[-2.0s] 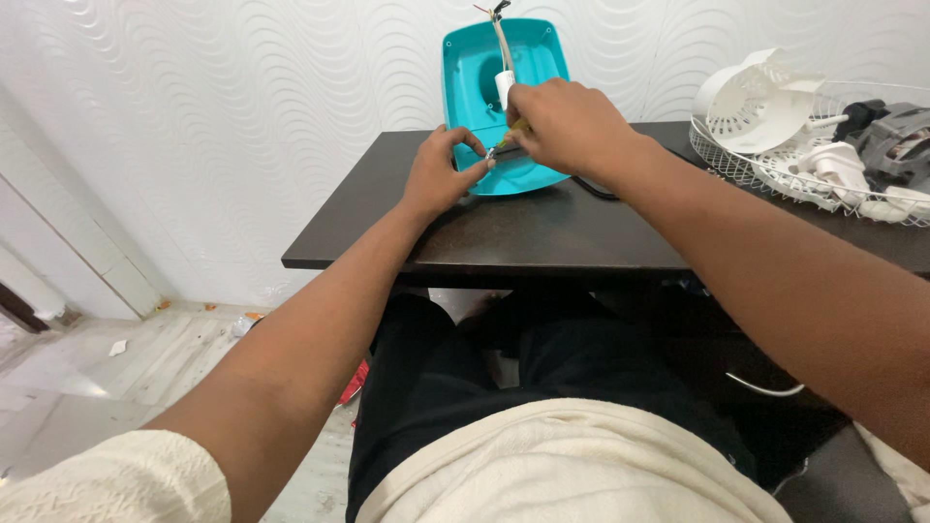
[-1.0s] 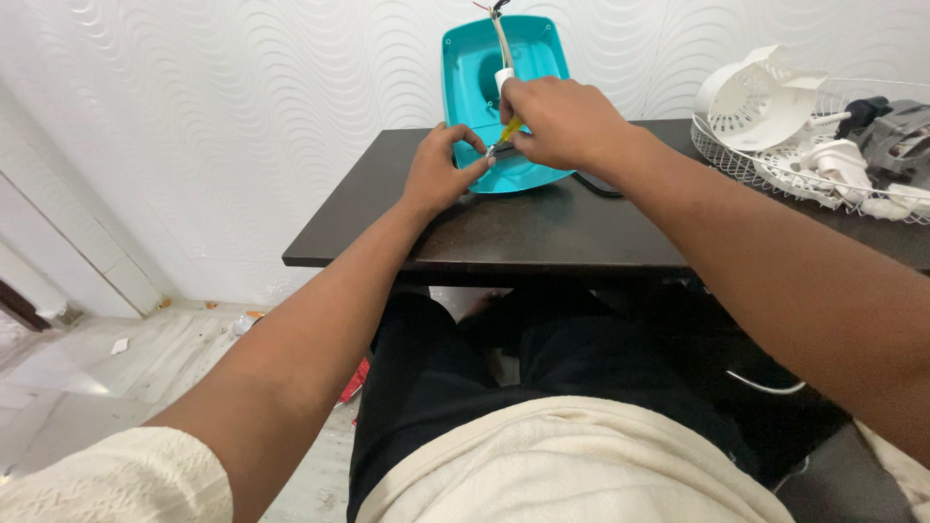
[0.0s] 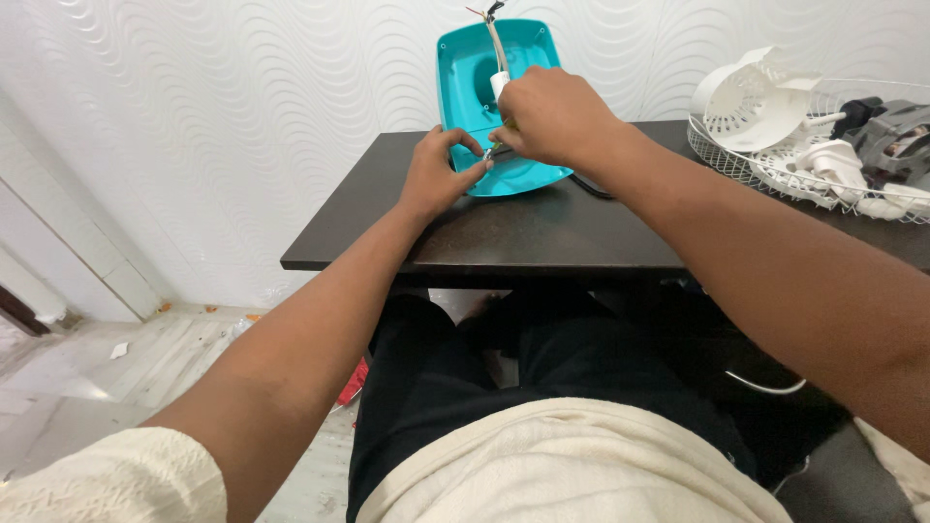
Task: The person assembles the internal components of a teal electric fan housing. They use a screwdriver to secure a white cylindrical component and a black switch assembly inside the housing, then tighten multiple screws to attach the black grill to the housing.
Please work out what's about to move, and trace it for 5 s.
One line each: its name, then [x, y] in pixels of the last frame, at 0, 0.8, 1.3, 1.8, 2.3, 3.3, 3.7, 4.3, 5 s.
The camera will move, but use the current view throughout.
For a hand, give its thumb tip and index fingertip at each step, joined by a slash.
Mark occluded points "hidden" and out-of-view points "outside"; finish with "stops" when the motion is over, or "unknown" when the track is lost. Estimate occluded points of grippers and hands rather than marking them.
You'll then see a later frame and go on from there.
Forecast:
yellow-handled screwdriver: [507, 132] [571, 133] [538, 144] [538, 143] [540, 144] [535, 146] [536, 150] [537, 149] [510, 144]
right hand: [501, 140]/[523, 130] [553, 146]/[559, 129] [527, 157]/[539, 137] [528, 159]/[542, 144] [530, 156]/[537, 140] [523, 159]/[537, 142] [529, 157]/[532, 137] [528, 158]/[535, 141] [521, 145]/[521, 135]

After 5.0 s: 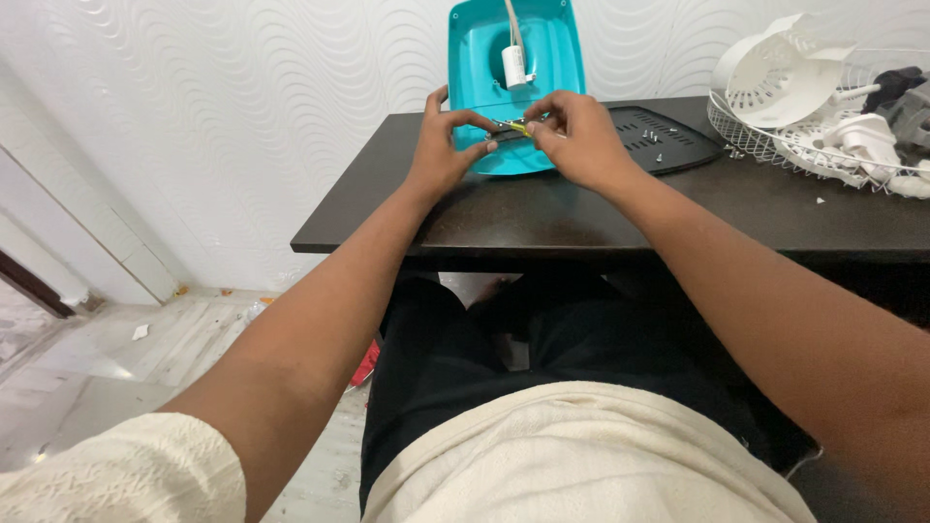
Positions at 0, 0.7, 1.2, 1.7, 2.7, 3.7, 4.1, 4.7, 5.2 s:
yellow-handled screwdriver: [519, 128] [530, 124] [525, 121] [511, 120] [510, 116] [516, 110] [512, 116] [559, 104] [545, 145]
left hand: [494, 152]/[491, 128] [495, 150]/[487, 129] [494, 150]/[485, 131] [495, 146]/[487, 131] [495, 147]/[487, 132] [494, 146]/[485, 132] [496, 146]/[486, 132] [490, 135]/[473, 134] [518, 148]/[506, 140]
right hand: [531, 128]/[530, 118] [514, 133]/[517, 126] [509, 128]/[513, 121] [502, 124]/[513, 118] [502, 136]/[501, 117] [503, 128]/[502, 113] [506, 137]/[504, 123] [549, 116]/[562, 104] [522, 151]/[526, 156]

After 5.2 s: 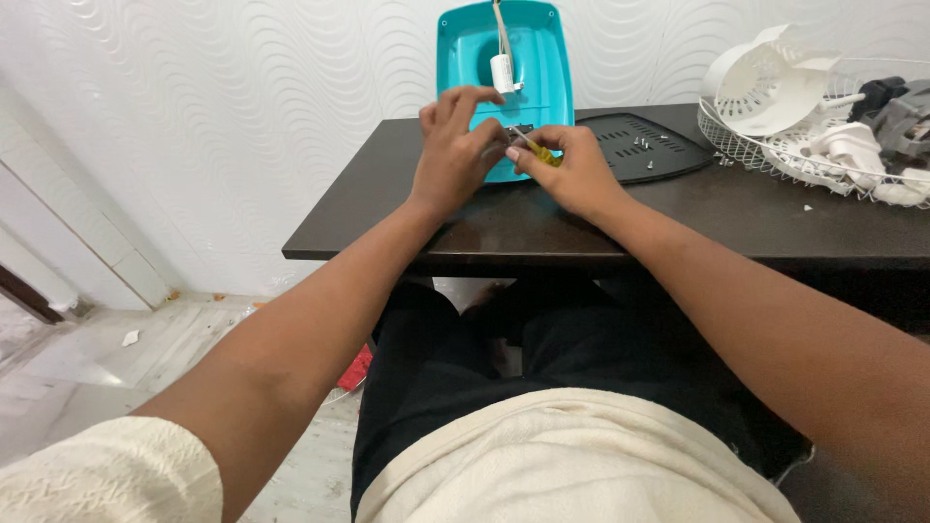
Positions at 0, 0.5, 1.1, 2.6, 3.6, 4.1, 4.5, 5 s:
yellow-handled screwdriver: [536, 148] [546, 140] [540, 143] [532, 129] [538, 132] [534, 120] [542, 129] [538, 135]
left hand: [510, 152]/[498, 144] [517, 168]/[519, 138] [516, 166]/[520, 121] [483, 166]/[474, 136] [482, 163]/[464, 141] stops
right hand: [514, 154]/[518, 159] [518, 166]/[520, 160] [524, 168]/[518, 160] [524, 145]/[532, 122] [539, 143]/[524, 110] [555, 132]/[545, 126] [533, 136]/[543, 129] [530, 147]/[534, 127]

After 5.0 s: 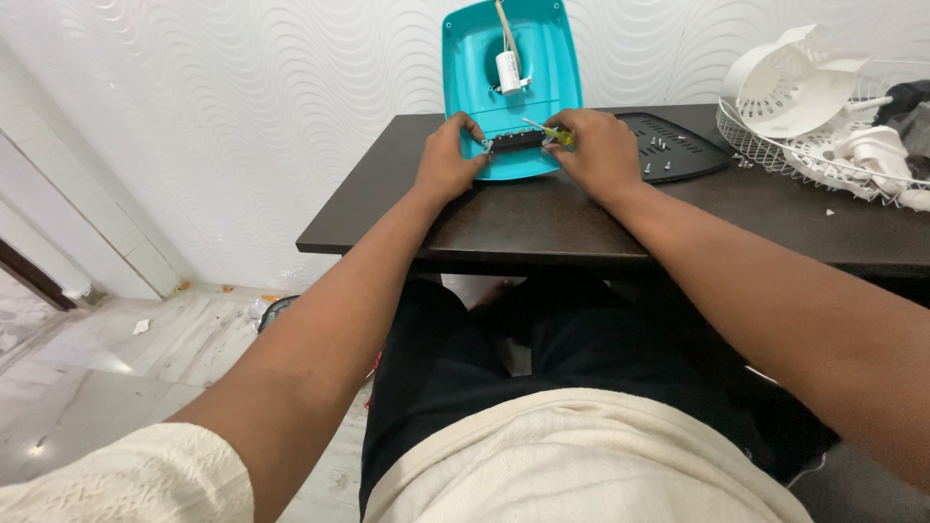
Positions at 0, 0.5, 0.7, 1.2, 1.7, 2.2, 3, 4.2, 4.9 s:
yellow-handled screwdriver: [554, 134] [544, 140] [545, 140] [550, 138] [546, 138] [548, 138] [548, 136] [683, 148] [675, 151]
left hand: [491, 158]/[475, 139] [492, 153]/[479, 130] [492, 153]/[485, 128] [488, 154]/[487, 145] [486, 159]/[484, 148] [492, 156]/[487, 114] [508, 139]/[466, 128] [514, 135]/[473, 129] [515, 138]/[474, 129]
right hand: [545, 146]/[550, 126] [537, 151]/[541, 130] [540, 150]/[545, 132] [541, 150]/[548, 132] [538, 148]/[547, 132] [539, 148]/[545, 132] [534, 152]/[536, 129] [666, 171]/[674, 159] [666, 173]/[667, 161]

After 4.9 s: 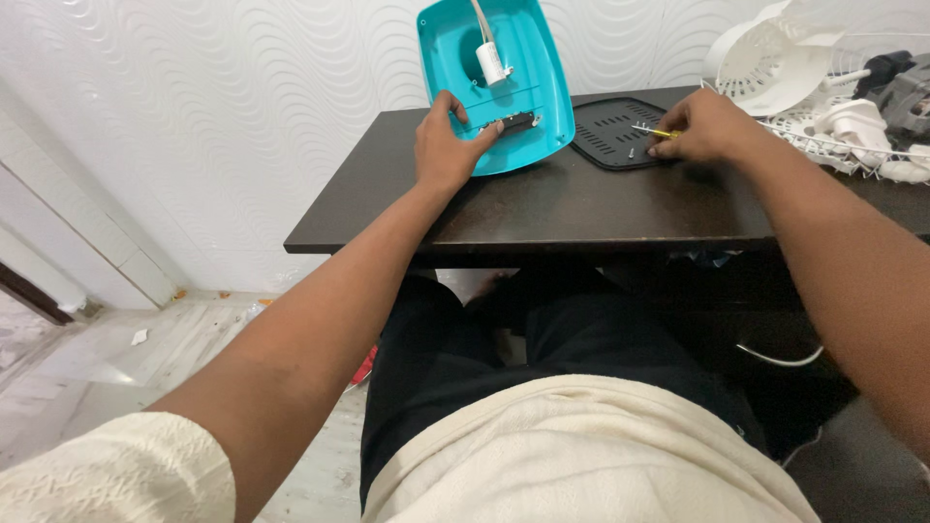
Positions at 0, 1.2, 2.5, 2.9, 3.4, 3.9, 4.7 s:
yellow-handled screwdriver: [661, 134] [529, 155] [542, 135] [543, 133] [544, 130] [547, 103] [534, 110]
left hand: [499, 128]/[458, 121] [488, 125]/[463, 128] [515, 179]/[506, 112] stops
right hand: [654, 156]/[655, 144] [528, 163]/[532, 154] [538, 146]/[548, 143] [539, 144]/[551, 144] [539, 143]/[548, 143] [525, 130]/[527, 123] [513, 128]/[512, 123]

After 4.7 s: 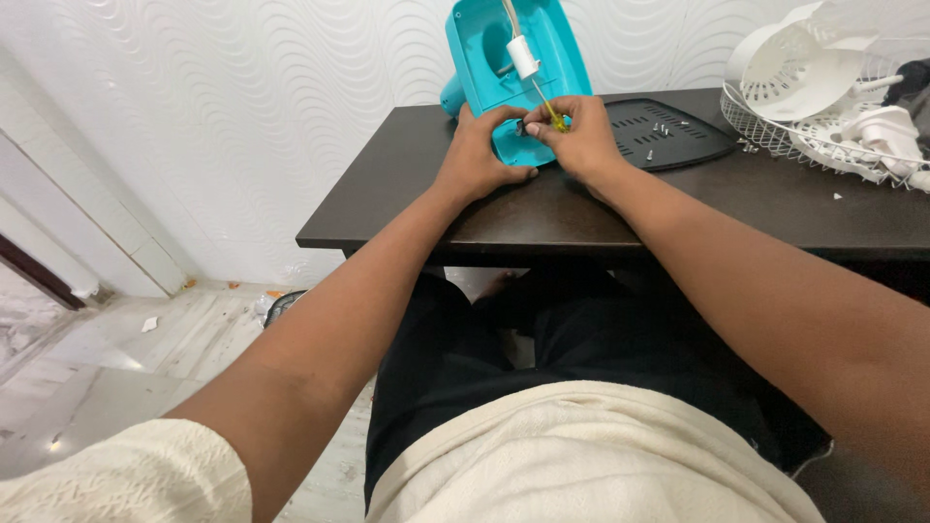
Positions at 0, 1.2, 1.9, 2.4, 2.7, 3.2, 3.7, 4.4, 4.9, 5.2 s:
yellow-handled screwdriver: [551, 112] [543, 117] [535, 123] [534, 129] [546, 129] [562, 121] [557, 122] [546, 112] stops
right hand: [529, 129]/[528, 124] [522, 132]/[523, 125] [520, 134]/[523, 126] [520, 138]/[527, 124] [551, 141]/[557, 128] [557, 135]/[554, 120] [550, 137]/[547, 123] [536, 117]/[555, 112] [535, 113]/[565, 113] [542, 118]/[557, 107]

